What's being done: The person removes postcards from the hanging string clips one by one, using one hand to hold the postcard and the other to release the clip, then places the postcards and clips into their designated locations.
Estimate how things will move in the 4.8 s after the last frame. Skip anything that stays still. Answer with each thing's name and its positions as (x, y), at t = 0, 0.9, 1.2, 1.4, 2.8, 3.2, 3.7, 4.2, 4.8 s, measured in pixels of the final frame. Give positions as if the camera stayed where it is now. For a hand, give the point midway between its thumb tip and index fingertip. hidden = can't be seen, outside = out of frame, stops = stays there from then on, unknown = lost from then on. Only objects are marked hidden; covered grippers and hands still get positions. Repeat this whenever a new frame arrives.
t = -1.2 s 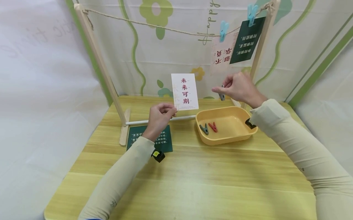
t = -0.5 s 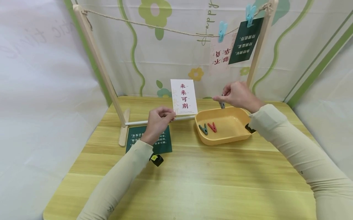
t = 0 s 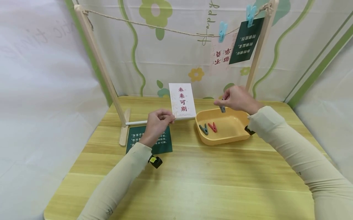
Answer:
white postcard with one column of red characters: (183, 100) (183, 108) (183, 111) (182, 113) (183, 127) (185, 130) (185, 135) stops
grey clothespin: (223, 108) (223, 114) (223, 116) (223, 118) (222, 123) (223, 125) stops
left hand: (174, 116) (175, 123) (175, 126) (175, 127) (176, 140) (177, 143) (176, 148) (176, 151) (175, 152)
right hand: (221, 105) (221, 112) (221, 114) (222, 117) (220, 122) stops

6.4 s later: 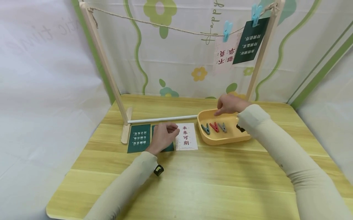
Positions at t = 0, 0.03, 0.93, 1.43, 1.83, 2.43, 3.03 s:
left hand: (179, 130) (179, 129) (179, 117) (187, 108) (192, 101) (197, 91) (202, 84)
right hand: (218, 114) (217, 114) (220, 97) (224, 90) (227, 83) (231, 68) (234, 53)

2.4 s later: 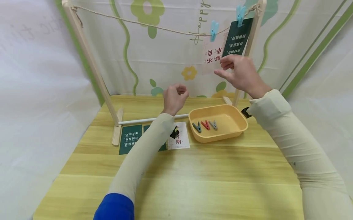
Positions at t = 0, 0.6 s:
left hand: (187, 90) (192, 83)
right hand: (218, 66) (221, 52)

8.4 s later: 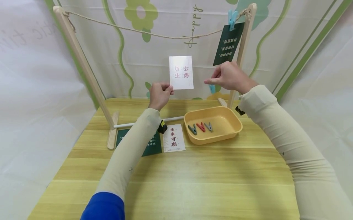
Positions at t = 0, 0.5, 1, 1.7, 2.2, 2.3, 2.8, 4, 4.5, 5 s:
pale pink postcard with a square of four red characters: (181, 73) (180, 75) (180, 77) (177, 83) (177, 85) (178, 86) (177, 90) (177, 97) (176, 101) (177, 106)
light blue clothespin: (212, 87) (212, 94) (214, 98) (215, 108) (215, 111) (215, 112) (217, 114) (216, 118) (217, 119) (218, 121)
left hand: (172, 86) (171, 89) (171, 91) (169, 97) (169, 99) (169, 99) (169, 104) (169, 111) (168, 115) (168, 120)
right hand: (209, 83) (209, 89) (211, 95) (212, 104) (213, 108) (213, 108) (214, 111) (215, 115) (216, 116) (216, 118)

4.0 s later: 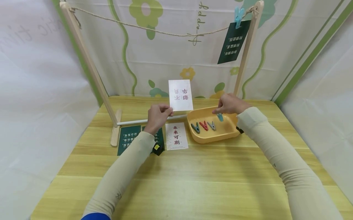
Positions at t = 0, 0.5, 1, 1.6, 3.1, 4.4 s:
pale pink postcard with a square of four red characters: (180, 95) (180, 99) (181, 104) (180, 110) (182, 131) (184, 162)
light blue clothespin: (220, 117) (221, 118) (221, 120) (221, 121) (220, 123) (218, 124)
left hand: (172, 109) (172, 113) (172, 118) (172, 125) (171, 148) (167, 170)

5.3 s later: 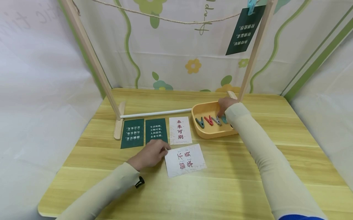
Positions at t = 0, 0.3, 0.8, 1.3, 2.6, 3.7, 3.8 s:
left hand: (169, 153) (168, 154) (168, 152) (171, 144) (176, 97) (192, 76) (193, 75)
right hand: (221, 113) (221, 113) (224, 113) (226, 111) (229, 92) (242, 60) (243, 57)

